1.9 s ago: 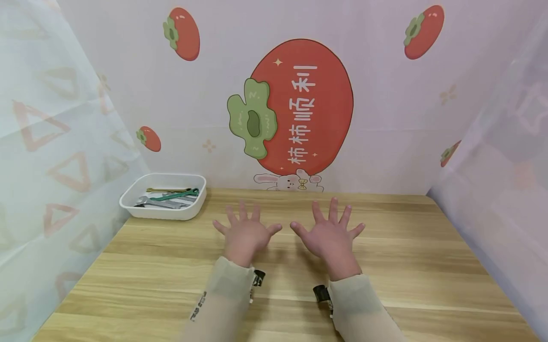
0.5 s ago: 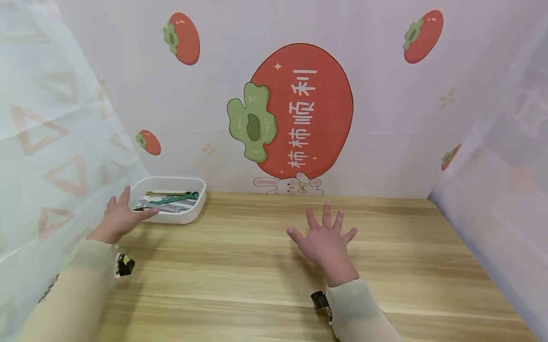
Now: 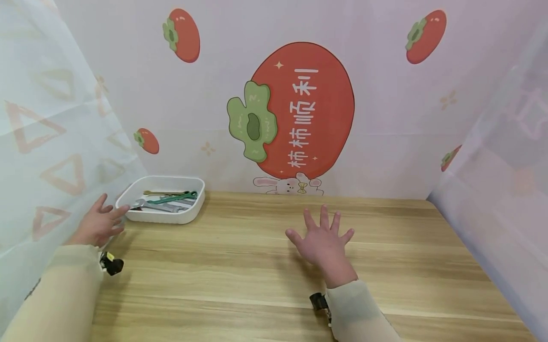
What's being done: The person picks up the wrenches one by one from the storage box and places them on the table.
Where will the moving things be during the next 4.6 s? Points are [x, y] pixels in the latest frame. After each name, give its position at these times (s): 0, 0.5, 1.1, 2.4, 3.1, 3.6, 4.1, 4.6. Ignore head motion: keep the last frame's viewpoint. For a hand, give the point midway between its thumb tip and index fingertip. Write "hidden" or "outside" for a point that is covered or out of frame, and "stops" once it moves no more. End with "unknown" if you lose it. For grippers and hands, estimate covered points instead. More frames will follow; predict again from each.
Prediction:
white plastic storage box: [160, 199] [160, 199] [161, 200] [182, 207] [208, 215] [235, 225] [251, 229] [257, 231]
left hand: [110, 199] [112, 200] [123, 204] [147, 210] [169, 221] [195, 229] [210, 233] [218, 236]

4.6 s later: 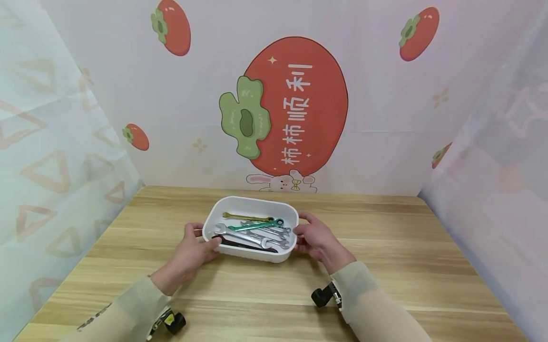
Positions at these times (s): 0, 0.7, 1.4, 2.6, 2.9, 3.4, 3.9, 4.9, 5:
white plastic storage box: [251, 229] [265, 238] [269, 243] [277, 250] stops
left hand: [211, 234] [222, 240] [224, 230] [229, 238] stops
right hand: [294, 223] [308, 228] [313, 232] [321, 239] [322, 239] [322, 239] [323, 238] [324, 187] [316, 189]

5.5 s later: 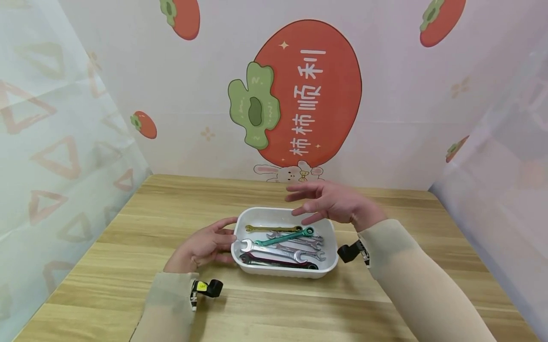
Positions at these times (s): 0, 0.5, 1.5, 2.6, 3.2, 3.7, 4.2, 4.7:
large silver open-end wrench: [274, 251] [274, 251] [274, 251] [274, 251] [277, 247] [279, 245] [285, 228] [297, 216]
right hand: [293, 198] [277, 223] [271, 236] [273, 251] [277, 249] [280, 246] [281, 227] [295, 213]

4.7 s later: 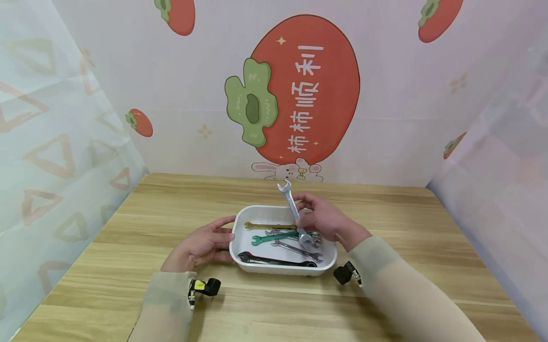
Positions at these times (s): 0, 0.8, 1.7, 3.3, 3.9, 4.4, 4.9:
large silver open-end wrench: [295, 214] [341, 209] [424, 251] [451, 259] stops
right hand: [293, 211] [340, 206] [421, 245] [441, 231] [327, 206] [279, 239] [269, 243]

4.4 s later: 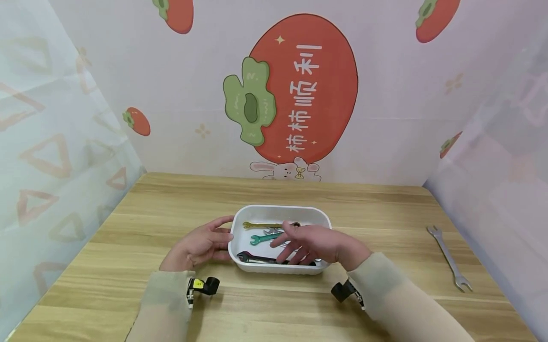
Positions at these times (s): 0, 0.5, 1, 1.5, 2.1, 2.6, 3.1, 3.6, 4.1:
black combination wrench: [276, 260] [276, 259] [274, 241] [275, 240] [275, 243] [277, 239] [280, 232] [285, 219] [291, 214]
right hand: [278, 238] [268, 242] [272, 230] [274, 225] [276, 240] [279, 239] [279, 232] [283, 218] [288, 211]

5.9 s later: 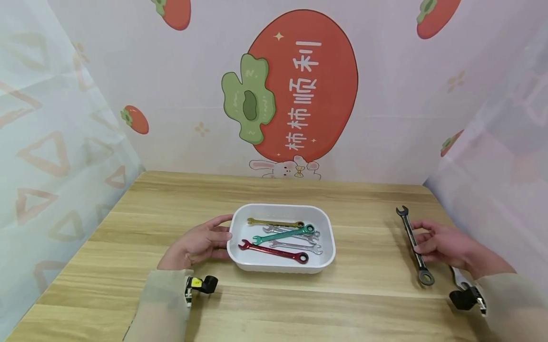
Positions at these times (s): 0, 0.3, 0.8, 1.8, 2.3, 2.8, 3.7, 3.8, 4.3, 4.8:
black combination wrench: [414, 244] [423, 253] [426, 255] [433, 257] stops
right hand: [413, 241] [420, 248] [428, 249] [428, 244] [429, 237] [348, 211] [275, 238] [273, 240] [272, 244] [275, 249]

